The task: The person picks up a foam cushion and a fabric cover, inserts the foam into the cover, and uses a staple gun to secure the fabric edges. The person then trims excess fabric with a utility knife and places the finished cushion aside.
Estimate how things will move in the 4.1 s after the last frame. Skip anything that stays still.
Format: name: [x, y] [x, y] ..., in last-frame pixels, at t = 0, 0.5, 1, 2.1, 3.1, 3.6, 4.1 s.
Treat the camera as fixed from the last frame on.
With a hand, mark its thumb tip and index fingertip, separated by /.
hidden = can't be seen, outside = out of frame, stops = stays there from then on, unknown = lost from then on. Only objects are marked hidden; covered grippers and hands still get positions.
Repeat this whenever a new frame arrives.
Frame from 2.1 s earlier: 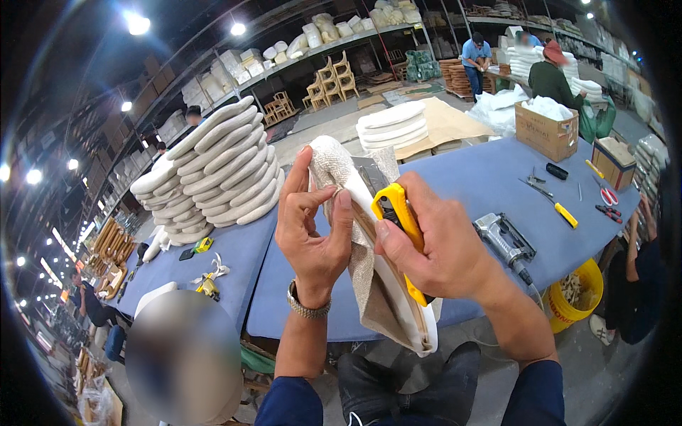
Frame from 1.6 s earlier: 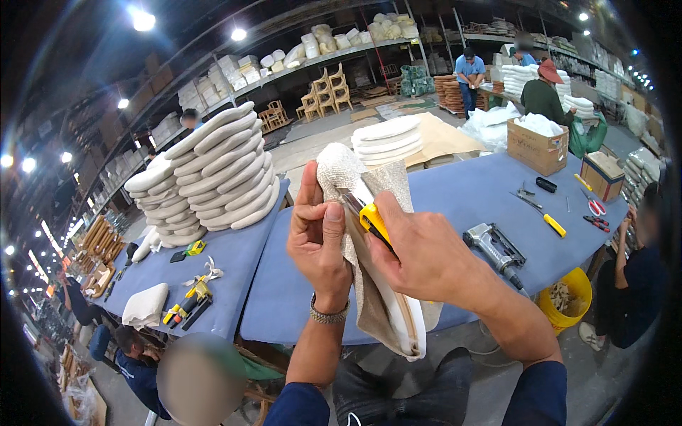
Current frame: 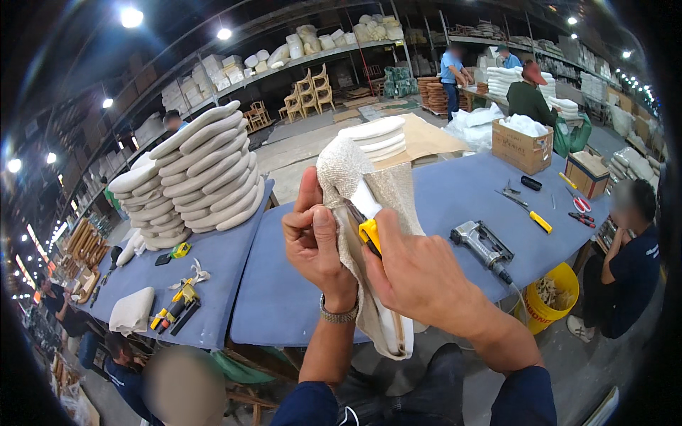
foam cushion in beige fabric cover: [368, 250] [377, 247] [372, 251] [374, 245] [299, 326] [343, 325] [348, 322]
yellow utility knife: [372, 236] [379, 223] [375, 231] [387, 232] [446, 290] [438, 244] [438, 244]
left hand: [321, 207]/[318, 214] [335, 210]/[332, 216] [330, 221]/[324, 228] [349, 239]/[346, 242] [199, 300]/[203, 295] [271, 337]/[270, 338] [450, 409]/[457, 387]
right hand: [366, 254]/[384, 235] [375, 241]/[392, 221] [376, 251]/[390, 228] [377, 245]/[393, 225] [438, 281]/[444, 269] [442, 340]/[437, 335] [466, 398]/[457, 403]

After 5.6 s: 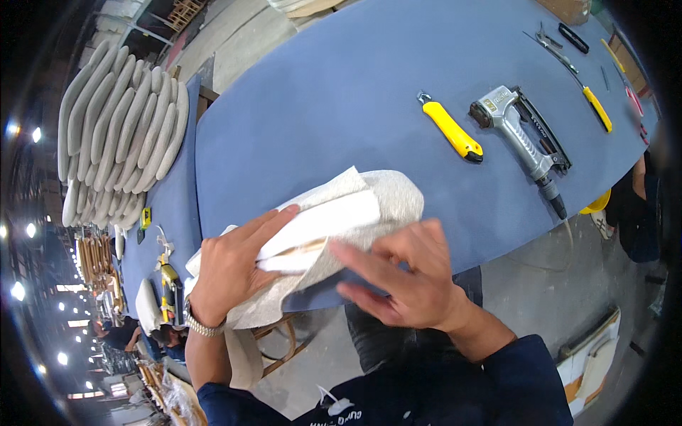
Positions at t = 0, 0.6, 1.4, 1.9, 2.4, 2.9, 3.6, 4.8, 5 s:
foam cushion in beige fabric cover: [307, 236] [331, 235] [377, 217] [362, 204] [356, 195] [357, 204] [354, 193] [360, 168] [360, 167]
silver pneumatic staple gun: [522, 136] [522, 136] [522, 136] [522, 136] [510, 131] [509, 113] [457, 147] [472, 162] [467, 157]
left hand: [300, 270]/[294, 207] [335, 220]/[314, 176] [393, 219]/[343, 146] [392, 167]/[380, 110] [393, 171]/[390, 124] [399, 174]/[393, 127] [392, 168]/[387, 123] [390, 178]/[388, 129] [391, 174]/[387, 128]
right hand: [354, 276]/[344, 247] [368, 163]/[393, 140] [422, 136]/[433, 145] [412, 142]/[418, 146] [500, 156]/[512, 123] [492, 131]/[481, 100] [447, 169]/[435, 116] [455, 169]/[440, 121] [446, 162]/[436, 119]

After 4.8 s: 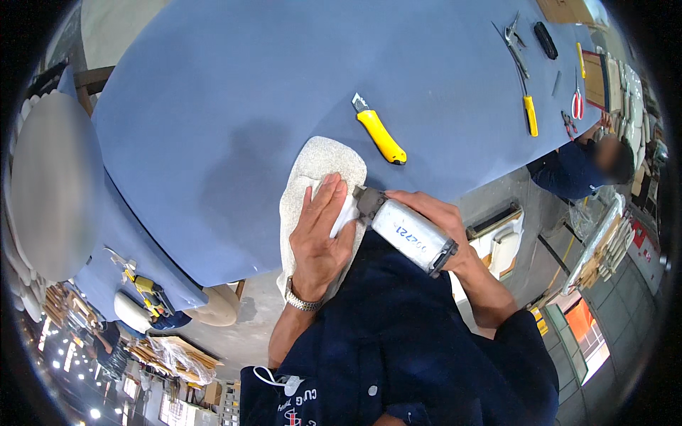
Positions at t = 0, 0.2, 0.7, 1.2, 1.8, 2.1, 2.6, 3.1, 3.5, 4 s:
foam cushion in beige fabric cover: [320, 213] [319, 210] [319, 206] [317, 212] [330, 230] [333, 236] [335, 235] [337, 233] [340, 232] [278, 271]
silver pneumatic staple gun: [407, 231] [404, 228] [396, 226] [379, 220] [461, 156] [457, 160] stops
left hand: [344, 219]/[343, 184] [343, 213]/[341, 182] [339, 215]/[337, 179] [332, 207]/[325, 169] [348, 201]/[330, 162] [366, 203]/[348, 169] [376, 205]/[354, 168] [341, 250]/[323, 228] [269, 289]/[263, 281] [248, 359]/[215, 341]
right hand: [396, 244]/[389, 191] [391, 237]/[387, 188] [384, 241]/[375, 189] [376, 234]/[369, 182] [412, 162]/[419, 138] [371, 190]/[376, 182] [389, 184]/[394, 190] [394, 175]/[393, 169] [404, 152]/[390, 134] [378, 158]/[362, 143]

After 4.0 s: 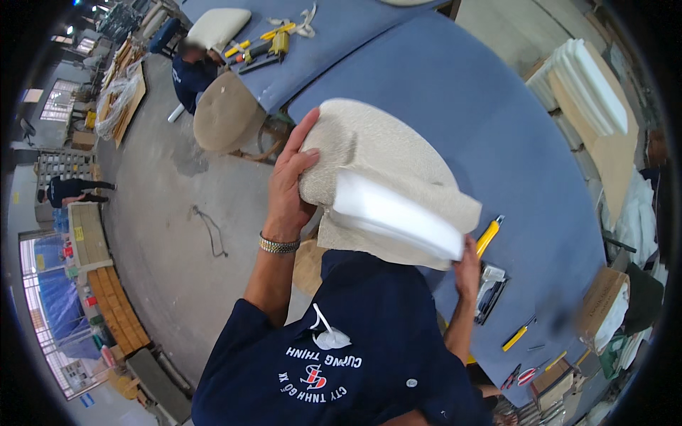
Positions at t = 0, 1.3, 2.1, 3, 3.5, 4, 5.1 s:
foam cushion in beige fabric cover: [386, 186] [491, 213] [419, 160] [412, 214] [414, 203] [405, 197] [417, 195]
left hand: [319, 156]/[324, 116] [403, 106]/[411, 128] [465, 196]/[473, 160] [375, 190]/[358, 182] [382, 183]/[378, 178] [414, 163]/[401, 167] [455, 169]/[443, 168]
right hand: [466, 244]/[465, 231] [517, 284]/[557, 265] [473, 208]/[496, 199] [496, 209]/[498, 203] [488, 207]/[492, 203] [482, 173]/[477, 182] [481, 179]/[476, 181]

